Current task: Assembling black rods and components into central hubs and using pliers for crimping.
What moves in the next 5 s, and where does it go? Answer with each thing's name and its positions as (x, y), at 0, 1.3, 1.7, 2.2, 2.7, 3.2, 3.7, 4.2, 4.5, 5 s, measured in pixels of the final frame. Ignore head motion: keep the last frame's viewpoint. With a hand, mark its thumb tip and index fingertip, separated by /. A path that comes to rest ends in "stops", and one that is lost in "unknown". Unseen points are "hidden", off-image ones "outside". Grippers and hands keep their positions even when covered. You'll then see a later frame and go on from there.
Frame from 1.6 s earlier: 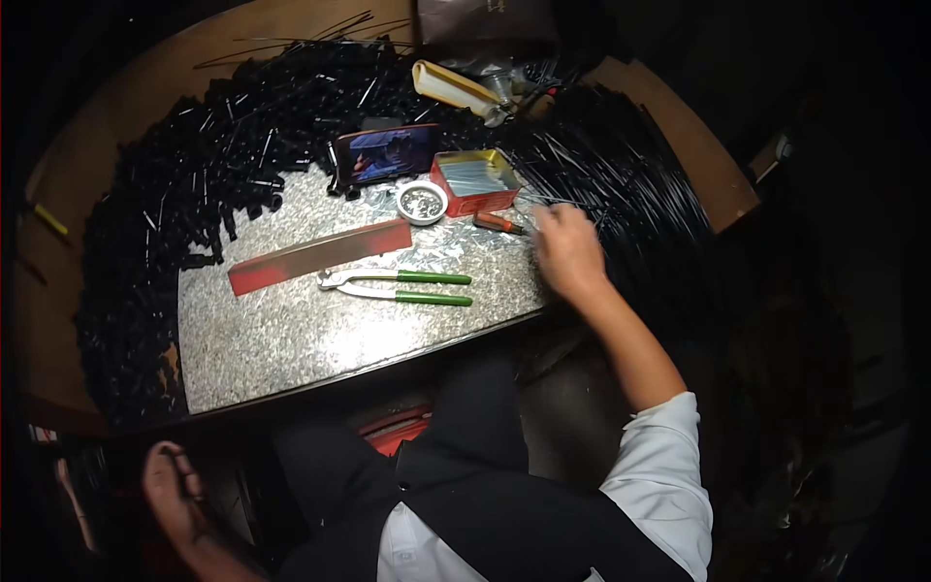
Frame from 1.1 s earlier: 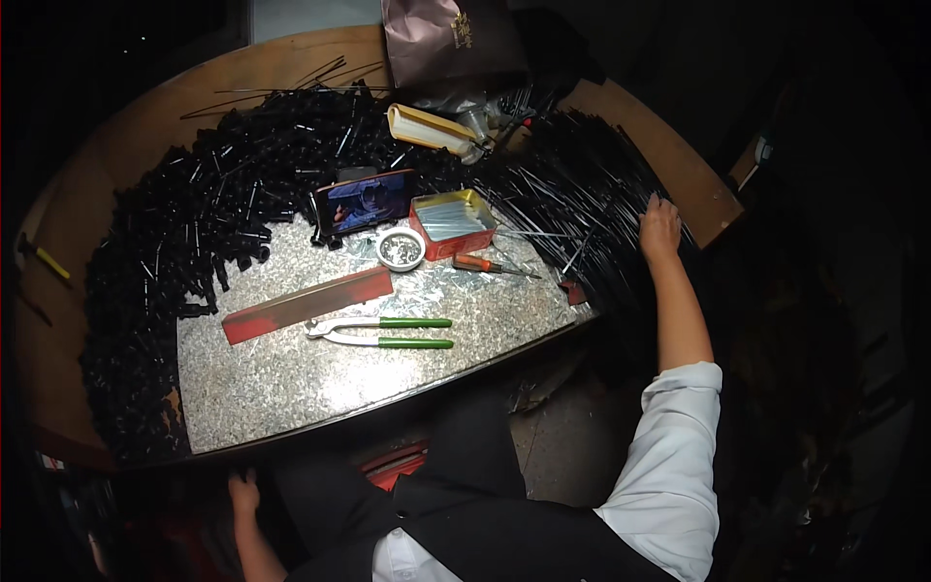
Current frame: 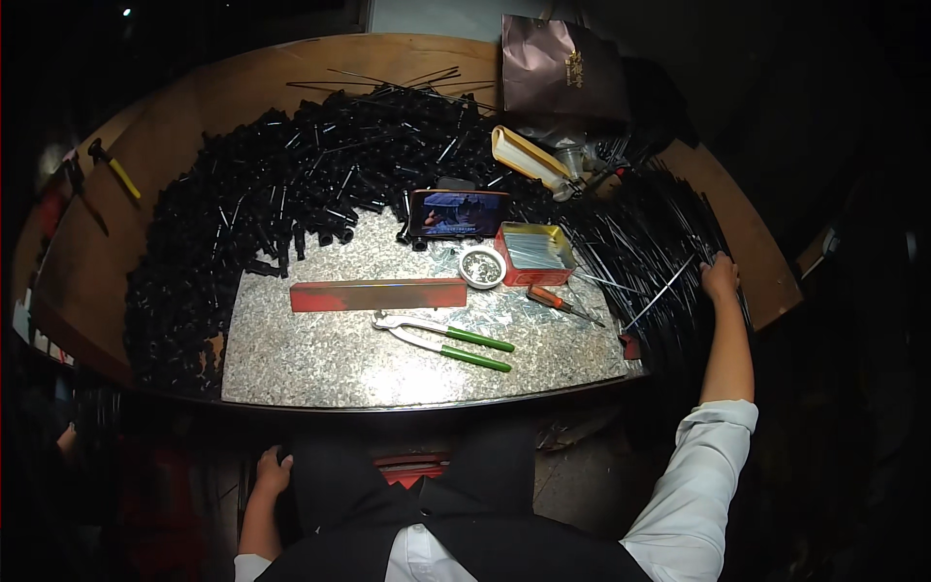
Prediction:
bundle of black umbrella ribs: (698, 255) (706, 145) (633, 108) (336, 223) (259, 274) (214, 285) (219, 286) (275, 255) (281, 252) (348, 264)
green-handled pliers: (441, 340) (441, 340) (441, 340) (441, 340) (441, 340) (441, 340) (441, 340) (426, 331) (480, 330) (514, 328)
single black umbrella rib: hidden hidden hidden hidden (334, 254) (565, 241) (604, 237) hidden hidden hidden
left hand: (290, 458)/(277, 445) (291, 462)/(281, 449) (337, 444)/(323, 414) (419, 323)/(294, 232) (249, 243)/(238, 227) (176, 244)/(177, 230) (226, 265)/(228, 246) (304, 245)/(313, 226) (316, 246)/(324, 231) (373, 275)/(387, 255)
right hand: (706, 267)/(717, 259) (725, 183)/(737, 189) (656, 160)/(676, 169) (402, 302)/(421, 269) (391, 377)/(393, 350) (591, 303)/(586, 312) (594, 266)/(602, 243) (426, 354)/(427, 320) (474, 354)/(476, 328) (401, 412)/(401, 426)

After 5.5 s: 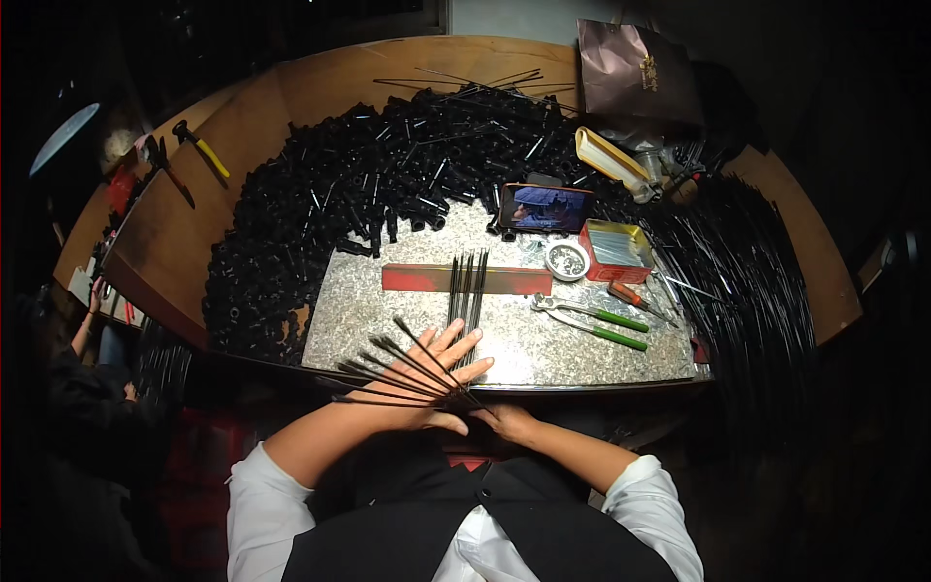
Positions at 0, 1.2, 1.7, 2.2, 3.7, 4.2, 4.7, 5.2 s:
thin metal wire: hidden hidden (615, 218) (484, 249) (483, 249) (486, 244) (487, 247) (472, 248)
left hand: (458, 426)/(485, 361) (481, 409)/(474, 333) (481, 405)/(476, 334) (481, 401)/(471, 332) (477, 402)/(468, 333) (479, 403)/(469, 333) (457, 382)/(471, 331) (478, 406)/(471, 332)
right hand: (472, 414)/(468, 403) (621, 247)/(620, 241) (633, 233)/(629, 230) (518, 261)/(501, 249) (513, 262)/(494, 245) (514, 256)/(501, 243) (512, 254)/(500, 245) (492, 253)/(483, 244)

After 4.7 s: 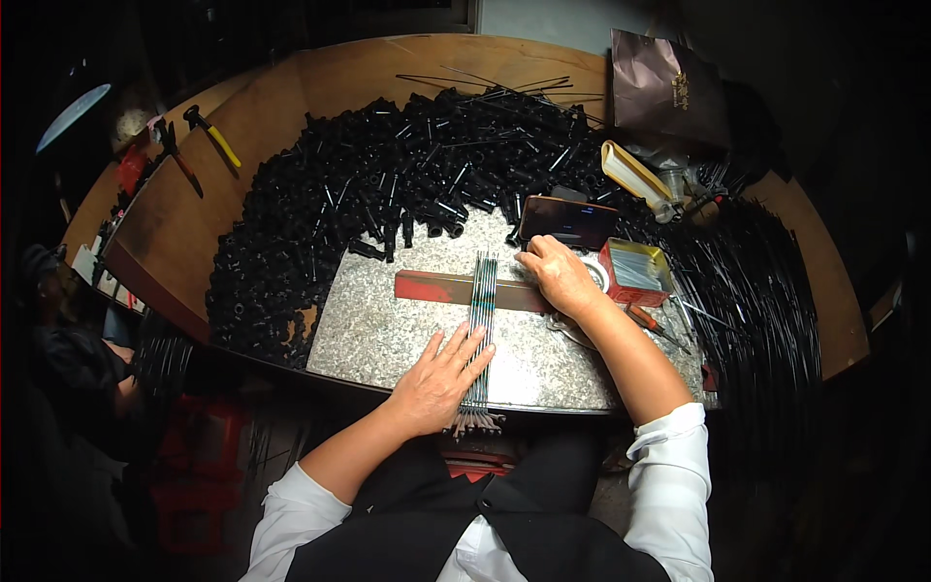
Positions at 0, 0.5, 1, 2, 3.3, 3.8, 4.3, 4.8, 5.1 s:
thin metal wire: hidden hidden hidden hidden hidden hidden hidden (640, 245) (569, 320)
left hand: (468, 396)/(487, 346) (488, 423)/(487, 347) (482, 418)/(493, 349) (490, 416)/(490, 349) (475, 402)/(491, 348) (469, 395)/(492, 349) (488, 418)/(494, 348) (509, 434)/(517, 395) (502, 387)/(513, 365)
right hand: (535, 268)/(523, 258) (515, 266)/(505, 256) (650, 264)/(646, 262) (542, 271)/(530, 258) (524, 263)/(515, 252) (528, 267)/(505, 250) (646, 270)/(647, 266) (644, 263)/(648, 258) (596, 334)/(587, 326)

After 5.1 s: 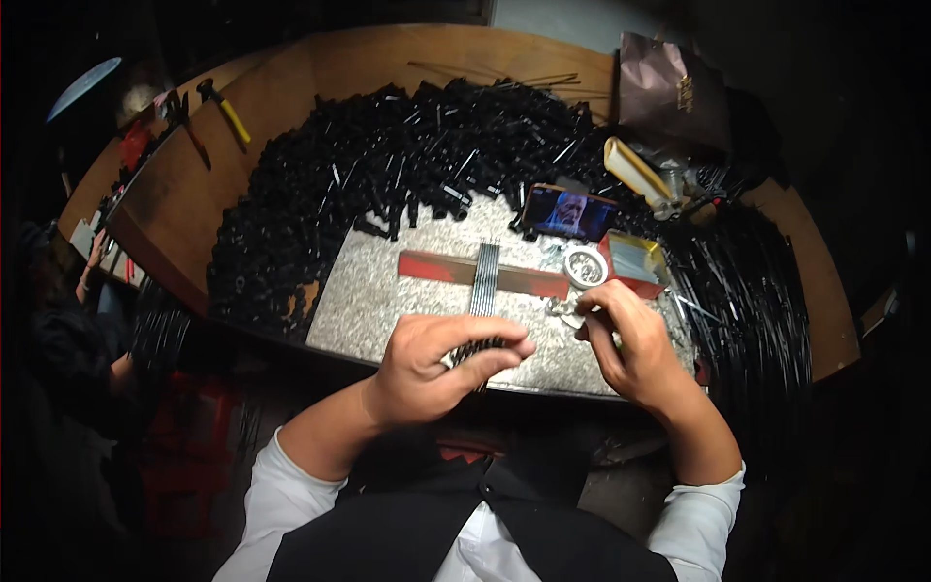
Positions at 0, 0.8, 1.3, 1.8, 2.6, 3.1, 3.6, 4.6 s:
bundle of black umbrella ribs: (480, 313) (483, 327) (486, 332) (486, 330) (484, 331) (482, 330) (475, 321) (487, 322)
thin metal wire: (573, 300) (540, 352) (532, 372) (533, 373) (533, 375) (547, 376) (539, 367) (454, 386)
left hand: (511, 355)/(522, 333) (512, 368)/(527, 350) (518, 382)/(528, 362) (515, 387)/(527, 370) (512, 389)/(528, 371) (521, 405)/(534, 377) (526, 412)/(540, 368) (511, 419)/(511, 380)
right hand: (598, 315)/(590, 305) (588, 376)/(563, 353) (586, 383)/(560, 363) (586, 394)/(560, 362) (587, 398)/(558, 364) (594, 376)/(579, 353) (590, 384)/(562, 350) (503, 400)/(491, 378)

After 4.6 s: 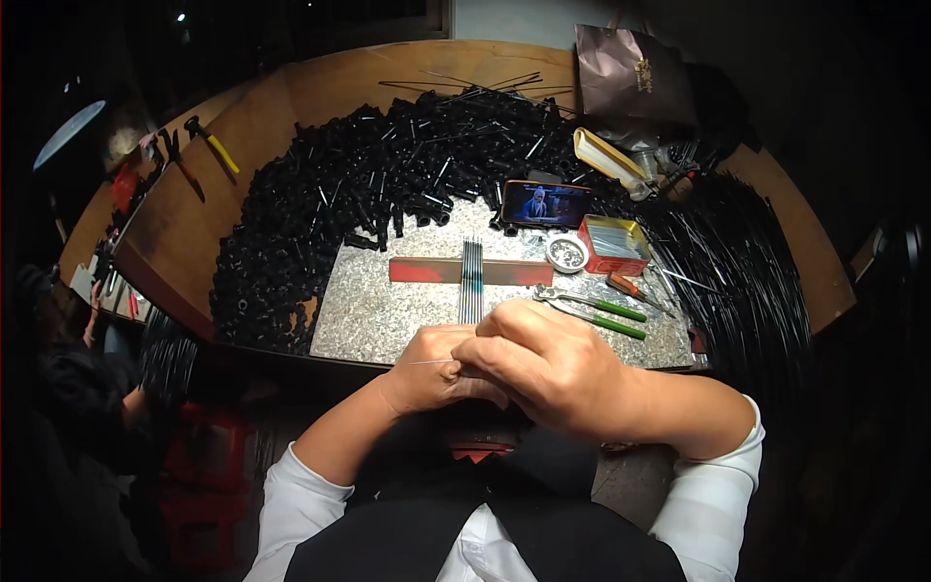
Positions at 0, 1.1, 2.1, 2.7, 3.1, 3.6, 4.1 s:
bundle of black umbrella ribs: (470, 308) (487, 348) (505, 354) (494, 378) (526, 372) (488, 380) (485, 377)
thin metal wire: (439, 361) hidden hidden hidden hidden (474, 330) (474, 329)
left hand: (505, 398)/(501, 361) (426, 297)/(439, 304) (498, 406)/(511, 393) (497, 335)/(497, 270) (528, 388)/(528, 308) (448, 338)/(433, 305) (464, 338)/(468, 323)
right hand: (488, 371)/(471, 348) (472, 410)/(457, 396) (481, 390)/(480, 382) (472, 429)/(478, 418) (481, 388)/(464, 378) (473, 353)/(471, 362) (470, 357)/(467, 358)

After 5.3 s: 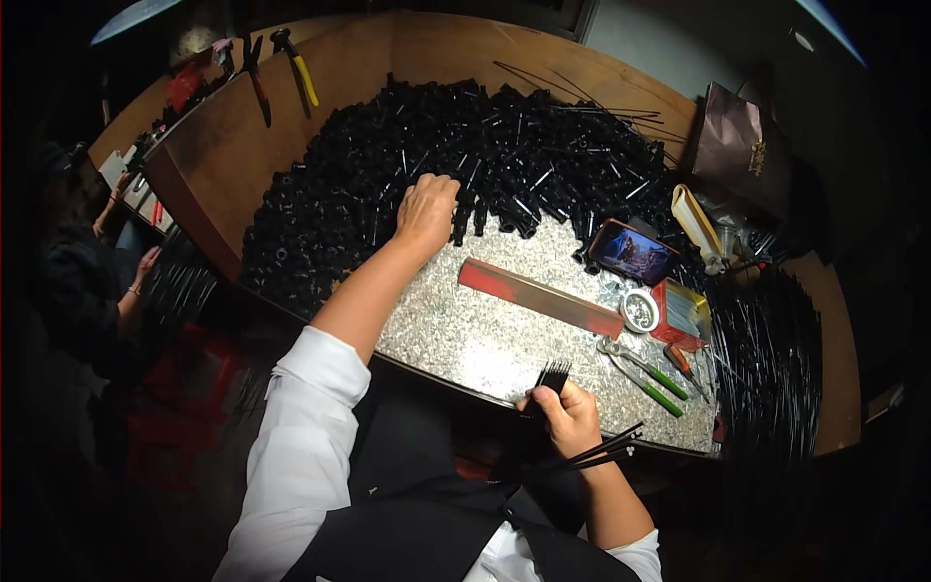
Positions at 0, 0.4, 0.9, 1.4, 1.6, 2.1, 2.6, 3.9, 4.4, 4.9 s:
black plastic hub: hidden hidden (463, 174) (514, 317) (518, 336) (532, 346) (532, 351) (538, 358) (546, 366) (537, 357)
left hand: (454, 203)/(456, 187) (455, 200)/(458, 181) (470, 178)/(469, 171) (515, 299)/(526, 286) (514, 326)/(527, 309) (528, 340)/(539, 317) (528, 345)/(540, 327) (536, 379)/(546, 358) (537, 385)/(553, 369) (527, 375)/(538, 373)

